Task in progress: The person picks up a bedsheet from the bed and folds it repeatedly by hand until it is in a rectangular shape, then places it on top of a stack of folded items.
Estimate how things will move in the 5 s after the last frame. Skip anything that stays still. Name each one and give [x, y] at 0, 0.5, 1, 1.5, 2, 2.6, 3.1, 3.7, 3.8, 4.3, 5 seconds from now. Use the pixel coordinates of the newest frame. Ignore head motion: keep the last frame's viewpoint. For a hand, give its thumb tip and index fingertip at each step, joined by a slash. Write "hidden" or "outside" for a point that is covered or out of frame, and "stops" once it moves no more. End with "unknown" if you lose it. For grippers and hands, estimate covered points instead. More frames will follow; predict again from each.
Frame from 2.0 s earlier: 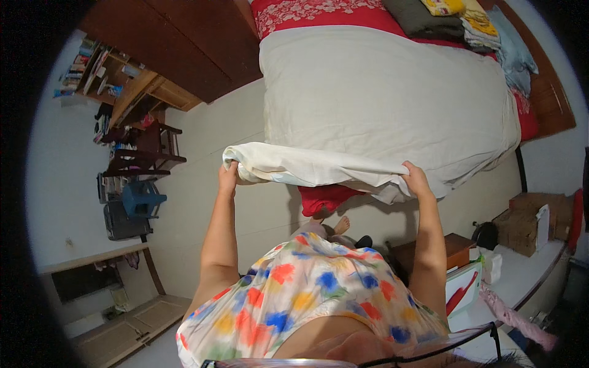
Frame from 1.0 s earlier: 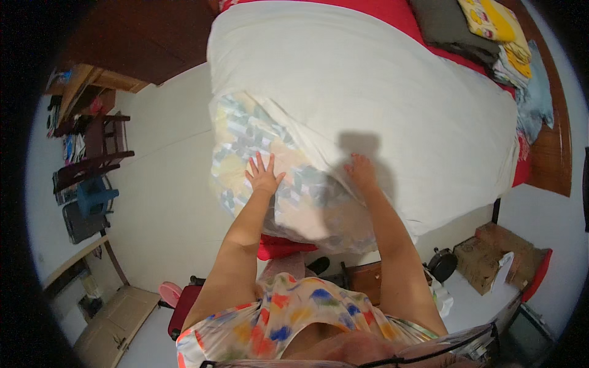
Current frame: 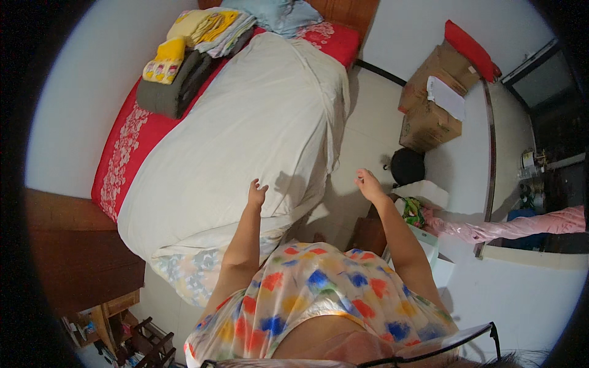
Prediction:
white bedsheet with pastel patterned side: [248, 156] [248, 156] [248, 156] [270, 112] [278, 124] [274, 119] [269, 88] [263, 88] [264, 81] [269, 88] [280, 97]
left hand: [267, 187]/[256, 180] [298, 147]/[287, 144] [307, 97]/[299, 97] [336, 122]/[325, 123] [343, 116]/[330, 117] [350, 105]/[342, 108] [331, 77]/[316, 81] [347, 79]/[335, 85] [346, 74]/[334, 80] [335, 71]/[326, 76] [340, 75]/[329, 80]
right hand: [357, 180]/[359, 172] [384, 145]/[385, 142] [367, 89]/[366, 87] [323, 83]/[316, 85] [341, 69]/[340, 71] [335, 81]/[334, 75] [320, 68]/[314, 68] [289, 58]/[290, 57] [285, 53]/[283, 51] [279, 38]/[277, 36] [334, 78]/[331, 82]

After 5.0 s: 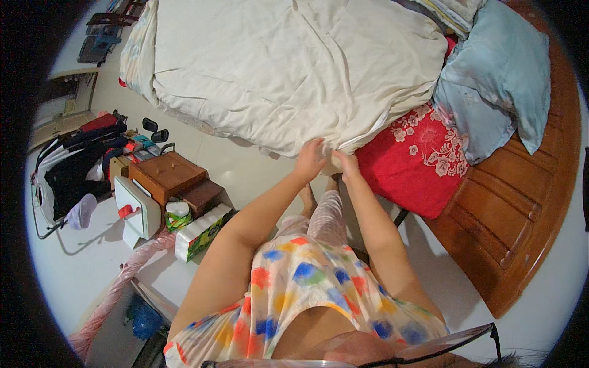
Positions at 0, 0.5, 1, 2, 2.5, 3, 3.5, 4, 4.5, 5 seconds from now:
white bedsheet with pastel patterned side: [281, 64] [270, 65] [268, 68] [253, 71] [226, 76] [205, 74] [201, 73] [198, 90] [204, 82] [212, 87]
left hand: [327, 162]/[321, 142] [335, 155]/[306, 130] [301, 150]/[293, 137] [300, 142]/[298, 136] [275, 182]/[242, 149] [243, 181]/[217, 165] [239, 176]/[233, 161] [235, 209]/[224, 196] [194, 208]/[199, 200] [247, 250]/[237, 231]
right hand: [333, 152]/[334, 148] [350, 104]/[342, 104] [352, 96]/[346, 97] [287, 157]/[296, 138] [272, 110]/[270, 109] [257, 99]/[250, 101] [252, 81]/[238, 89] [225, 158]/[229, 149] [208, 133]/[208, 132] [226, 180]/[222, 182]

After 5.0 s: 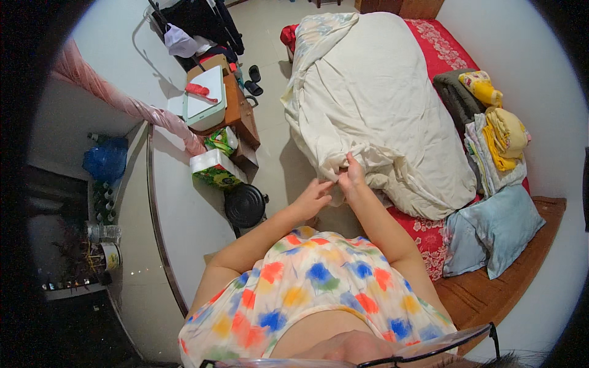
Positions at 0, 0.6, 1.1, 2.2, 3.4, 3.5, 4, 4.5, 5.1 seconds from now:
white bedsheet with pastel patterned side: [368, 110] [373, 115] [371, 113] [378, 125] [377, 146] [370, 141] [366, 136] [386, 128] [392, 110]
left hand: [328, 194]/[334, 180] [322, 166]/[317, 165] [324, 170]/[320, 163] [295, 174]/[297, 171] [303, 168]/[308, 172] [316, 174]/[320, 180] [336, 188]/[335, 192] [347, 175]/[354, 166] [395, 127]/[397, 127]
right hand: [348, 154]/[338, 152] [360, 157]/[350, 153] [366, 158]/[357, 154] [344, 197]/[343, 198] [354, 237]/[358, 232] [348, 223]/[355, 216] [336, 204]/[344, 192] [361, 181]/[365, 171] [367, 187]/[380, 189]

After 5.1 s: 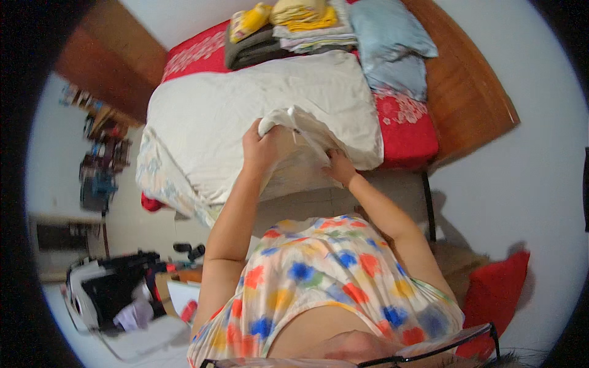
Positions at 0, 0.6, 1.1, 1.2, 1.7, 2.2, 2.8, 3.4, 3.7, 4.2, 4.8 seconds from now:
white bedsheet with pastel patterned side: [253, 124] [253, 147] [248, 153] [250, 149] [226, 153] [215, 164] [217, 167] [221, 172] [223, 167] [217, 167] [233, 159]
left hand: [274, 127]/[274, 125] [316, 188]/[319, 178] [318, 171]/[322, 170] [320, 170]/[322, 171] [298, 204]/[306, 193] [256, 216]/[245, 193] [254, 228]/[257, 215] [255, 214]/[257, 210] [253, 220]/[263, 208] [241, 217]/[241, 208] [270, 222]/[271, 202]
right hand: [325, 168]/[330, 154] [385, 208]/[384, 205] [370, 206]/[371, 200] [363, 200]/[369, 192] [339, 177]/[350, 173] [396, 159]/[400, 154] [402, 160]/[405, 156] [412, 156]/[414, 151] [416, 162]/[416, 156] [419, 160]/[419, 156] [416, 171]/[417, 166]

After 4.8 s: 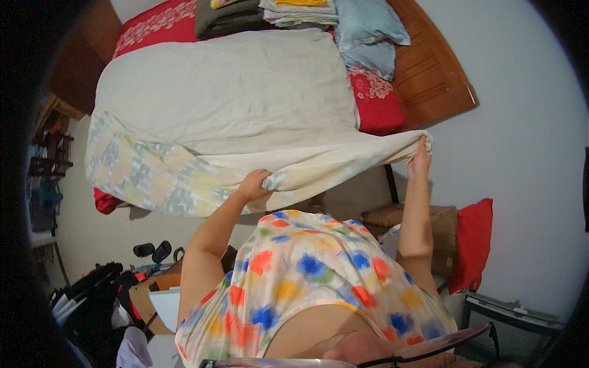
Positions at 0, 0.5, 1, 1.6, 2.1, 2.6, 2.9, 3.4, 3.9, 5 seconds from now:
white bedsheet with pastel patterned side: [235, 124] [239, 118] [209, 131] [215, 133] [213, 132] [214, 130] [212, 130] [218, 133] [214, 133] [211, 117]
left hand: [272, 194]/[271, 172] [268, 187]/[269, 166] [213, 195]/[202, 192] [228, 187]/[214, 191] [241, 175]/[219, 174] [227, 183]/[217, 186] [214, 183]/[212, 186] [223, 191]/[223, 197] [187, 197]/[192, 196] [214, 168]/[212, 164]
right hand: [423, 138]/[420, 134] [419, 140]/[415, 138] [424, 125]/[419, 123] [433, 122]/[427, 118] [433, 120]/[427, 117] [427, 121]/[421, 118] [427, 124]/[421, 123] [440, 122]/[433, 121] [424, 130]/[417, 132] [421, 88]/[416, 89]

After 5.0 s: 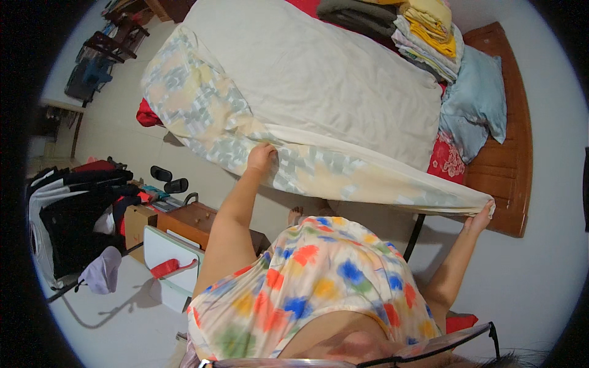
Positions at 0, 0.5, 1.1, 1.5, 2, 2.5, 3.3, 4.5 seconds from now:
white bedsheet with pastel patterned side: [299, 110] [295, 119] [291, 113] [290, 115] [344, 98] [347, 102] [357, 107] [326, 95]
left hand: [273, 155]/[273, 150] [252, 186]/[251, 174] [265, 174]/[266, 166] [245, 161]/[243, 153] [268, 109]/[270, 100] [301, 83]/[300, 75] [324, 146]/[326, 131] [306, 144]/[302, 129]
right hand: [492, 201]/[487, 197] [480, 197]/[475, 192] [502, 214]/[498, 207] [487, 219]/[482, 215] [462, 198]/[456, 196] [433, 142]/[431, 146] [413, 180]/[414, 182] [412, 171]/[416, 166]

